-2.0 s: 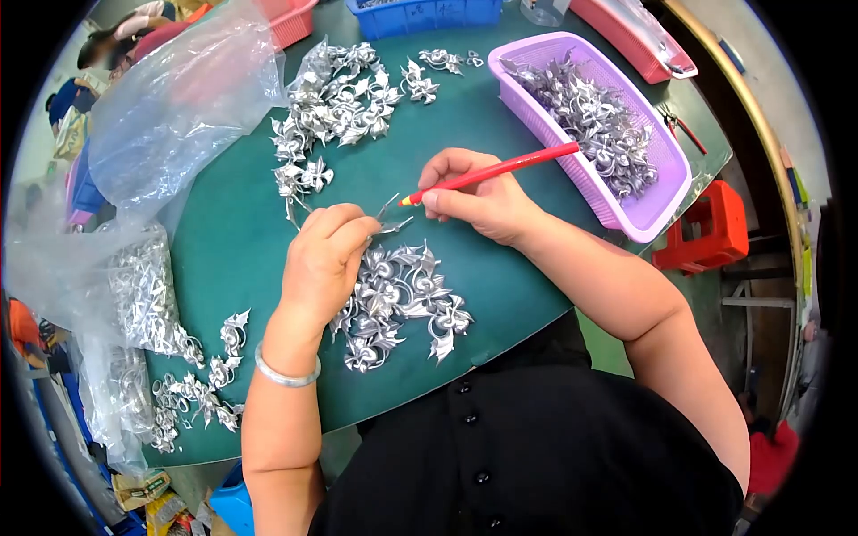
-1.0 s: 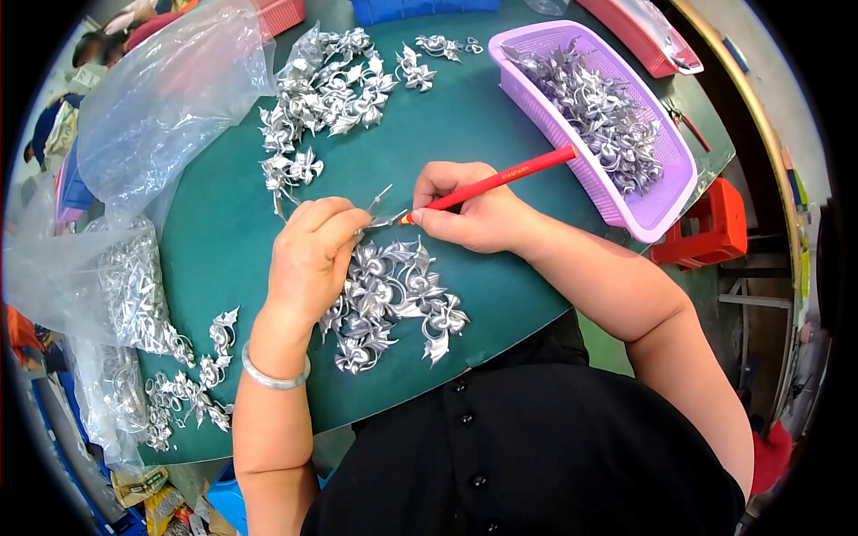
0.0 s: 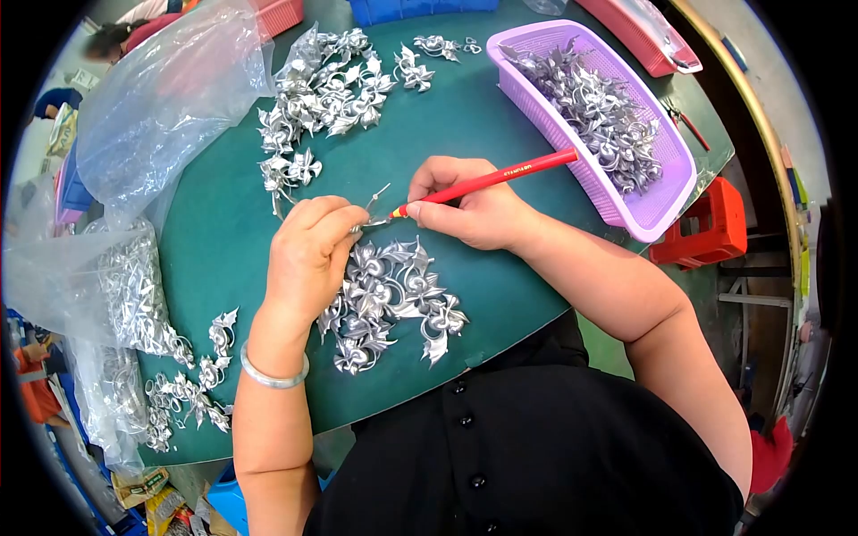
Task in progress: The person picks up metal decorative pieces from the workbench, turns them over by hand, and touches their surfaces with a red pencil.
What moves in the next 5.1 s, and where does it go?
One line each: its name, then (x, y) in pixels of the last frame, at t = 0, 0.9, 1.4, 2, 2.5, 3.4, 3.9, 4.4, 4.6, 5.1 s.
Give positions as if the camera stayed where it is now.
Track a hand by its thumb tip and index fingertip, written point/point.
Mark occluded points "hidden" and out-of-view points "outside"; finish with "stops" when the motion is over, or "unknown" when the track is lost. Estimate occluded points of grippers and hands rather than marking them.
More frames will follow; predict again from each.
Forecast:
red pencil: (483, 182) (482, 180) (499, 149) (497, 153) (486, 171) (482, 172) (480, 175) (479, 173) (478, 175) (491, 156)
silver metal flower ornament: (367, 220) (350, 206) (341, 198) (336, 195) (350, 207) stops
right hand: (416, 213)/(422, 207) (418, 215)/(423, 210) (438, 162)/(430, 162) (431, 168)/(421, 165) (418, 190)/(411, 183) (415, 193)/(406, 189) (413, 197)/(404, 192) (412, 195)/(404, 192) (411, 193)/(405, 189) (429, 160)/(416, 161)

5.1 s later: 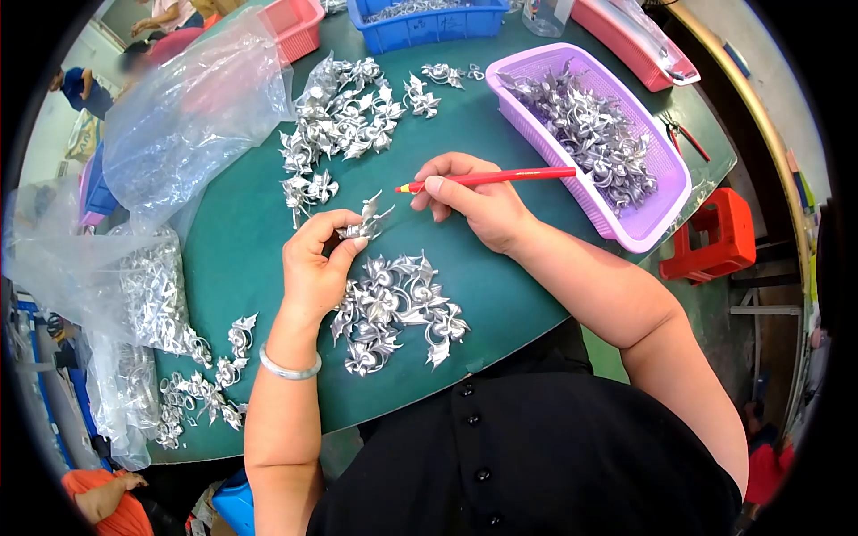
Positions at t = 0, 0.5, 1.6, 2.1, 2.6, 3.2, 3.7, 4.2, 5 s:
red pencil: (487, 177) (484, 177) (466, 182) (433, 185) (445, 191) (450, 185) (441, 185) (441, 188) (453, 190)
silver metal flower ornament: (365, 224) (354, 216) (319, 209) (332, 226) (350, 232) (350, 232) (352, 229) (349, 229) (335, 218)
left hand: (357, 242)/(356, 221) (353, 237)/(346, 215) (323, 231)/(310, 205) (329, 234)/(323, 209) (343, 238)/(340, 207) (330, 237)/(343, 206) (343, 239)/(345, 207) (343, 231)/(343, 204) (339, 234)/(329, 208)
right hand: (431, 182)/(421, 183) (432, 182)/(423, 184) (391, 180)/(380, 164) (364, 186)/(351, 146) (378, 194)/(364, 160) stops

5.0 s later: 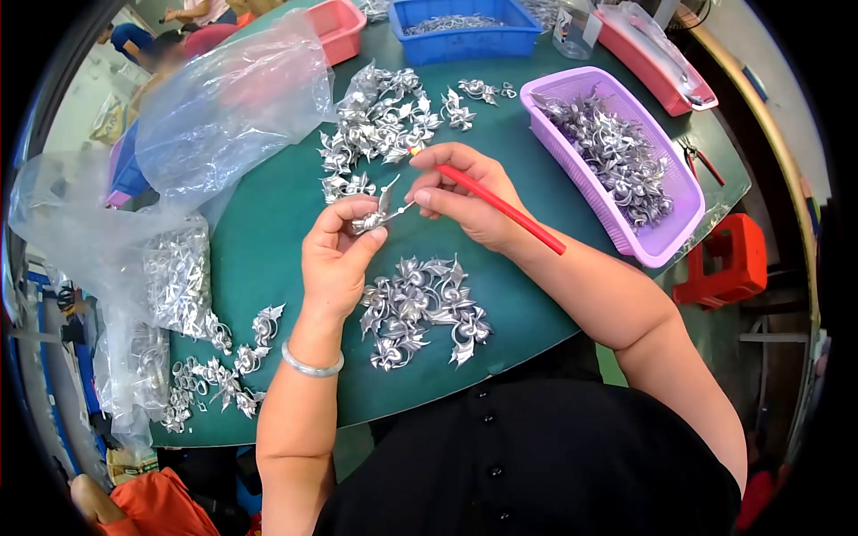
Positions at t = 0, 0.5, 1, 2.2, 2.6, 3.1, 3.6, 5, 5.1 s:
red pencil: (489, 198) (495, 190) (501, 182) (495, 169) (492, 171) (503, 165) (493, 183) stops

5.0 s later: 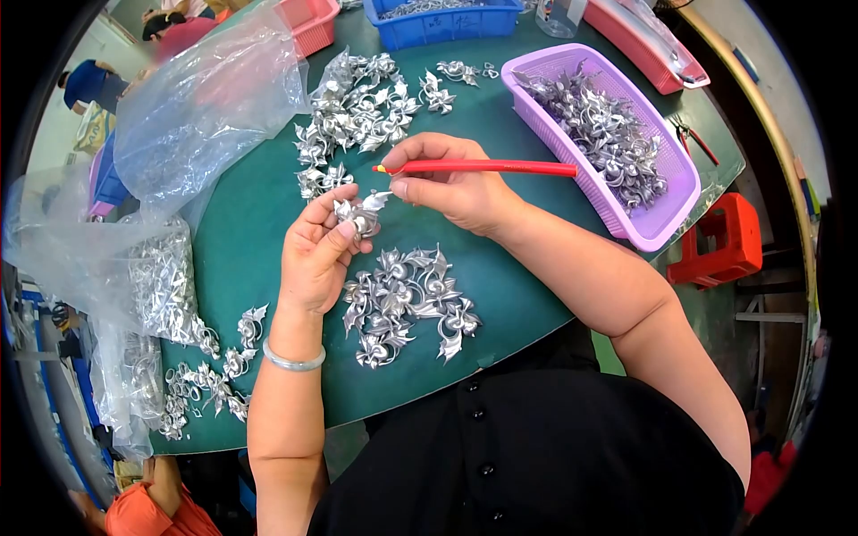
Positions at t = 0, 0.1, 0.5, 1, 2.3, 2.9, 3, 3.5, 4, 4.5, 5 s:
red pencil: (476, 166) (476, 166) (477, 167) (475, 167) (480, 186) (479, 185) (477, 190) (474, 191) stops
silver metal flower ornament: (361, 213) (361, 214) (362, 215) (362, 215) (369, 222) (363, 225) (352, 225) (317, 219) (314, 219) (306, 205) (308, 205)
left hand: (351, 223)/(353, 187) (351, 222)/(355, 189) (349, 223)/(357, 190) (348, 222)/(359, 191) (351, 224)/(375, 190) (349, 221)/(378, 194) (338, 220)/(381, 195) (312, 216)/(361, 185) (306, 217)/(359, 186) (306, 212)/(349, 181) (309, 211)/(347, 180)
right hand: (397, 187)/(389, 168) (397, 187)/(389, 168) (397, 188)/(388, 171) (396, 188)/(388, 169) (391, 200)/(385, 185) stops

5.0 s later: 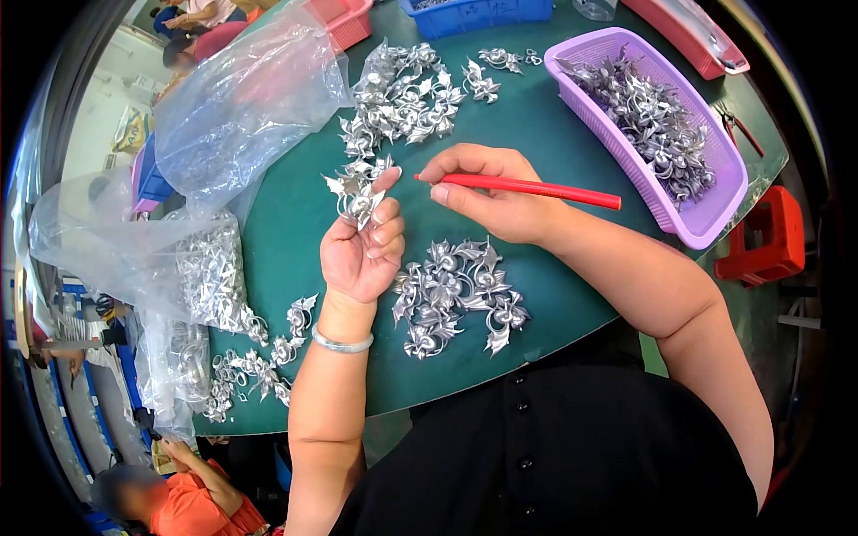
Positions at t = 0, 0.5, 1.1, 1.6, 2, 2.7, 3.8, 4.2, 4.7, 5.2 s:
red pencil: (519, 186) (515, 208) (517, 213) (518, 209) (518, 205) (511, 202) (504, 206) (509, 226) (470, 375) (455, 387)
silver metal flower ornament: (355, 198) (399, 215) (412, 218) (414, 211) (413, 207) (381, 240) (375, 359) (373, 361) stops
left hand: (357, 204)/(394, 172) (386, 212)/(426, 204) (386, 201)/(435, 218) (382, 201)/(435, 212) (381, 201)/(429, 206) (350, 244)/(402, 229) (353, 368)/(385, 344) (353, 374)/(381, 344) stops
right hand: (438, 191)/(427, 182) (437, 203)/(431, 184) (439, 196)/(438, 195) (442, 189)/(438, 186) (442, 186)/(437, 182) (439, 188)/(433, 178) (433, 213)/(425, 204) (429, 229)/(417, 219) (430, 377)/(415, 377) (423, 384)/(399, 378)

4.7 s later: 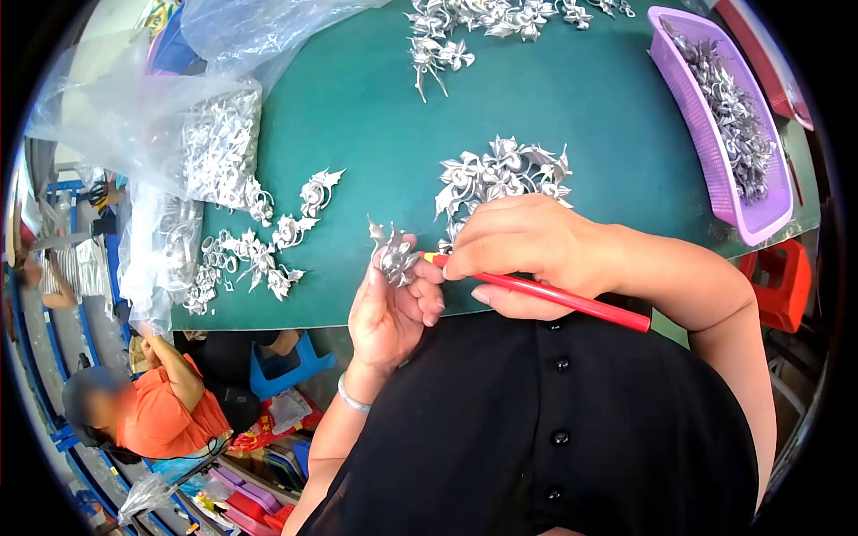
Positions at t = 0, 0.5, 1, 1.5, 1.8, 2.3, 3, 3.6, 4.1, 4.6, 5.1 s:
red pencil: (536, 289) (509, 301) (497, 297) (512, 298) (519, 292) (512, 297) (509, 300) (529, 252) (543, 203) (639, 252) (653, 261)
left hand: (364, 264)/(408, 236) (369, 269)/(408, 238) (371, 271)/(410, 240) (376, 273)/(413, 242) (375, 272)/(411, 239) (375, 272)/(413, 241) (371, 271)/(409, 241) (376, 269)/(410, 241) (376, 271)/(411, 245) (376, 269)/(409, 251) (381, 263)/(409, 256)
right hand: (484, 283)/(472, 277) (467, 291)/(445, 278) (456, 289)/(437, 274) (466, 292)/(455, 282) (470, 286)/(458, 272) (473, 293)/(466, 281) (470, 295)/(463, 285) (486, 234)/(463, 222) (491, 185)/(473, 173) (617, 223)/(608, 199) (646, 231)/(647, 209)

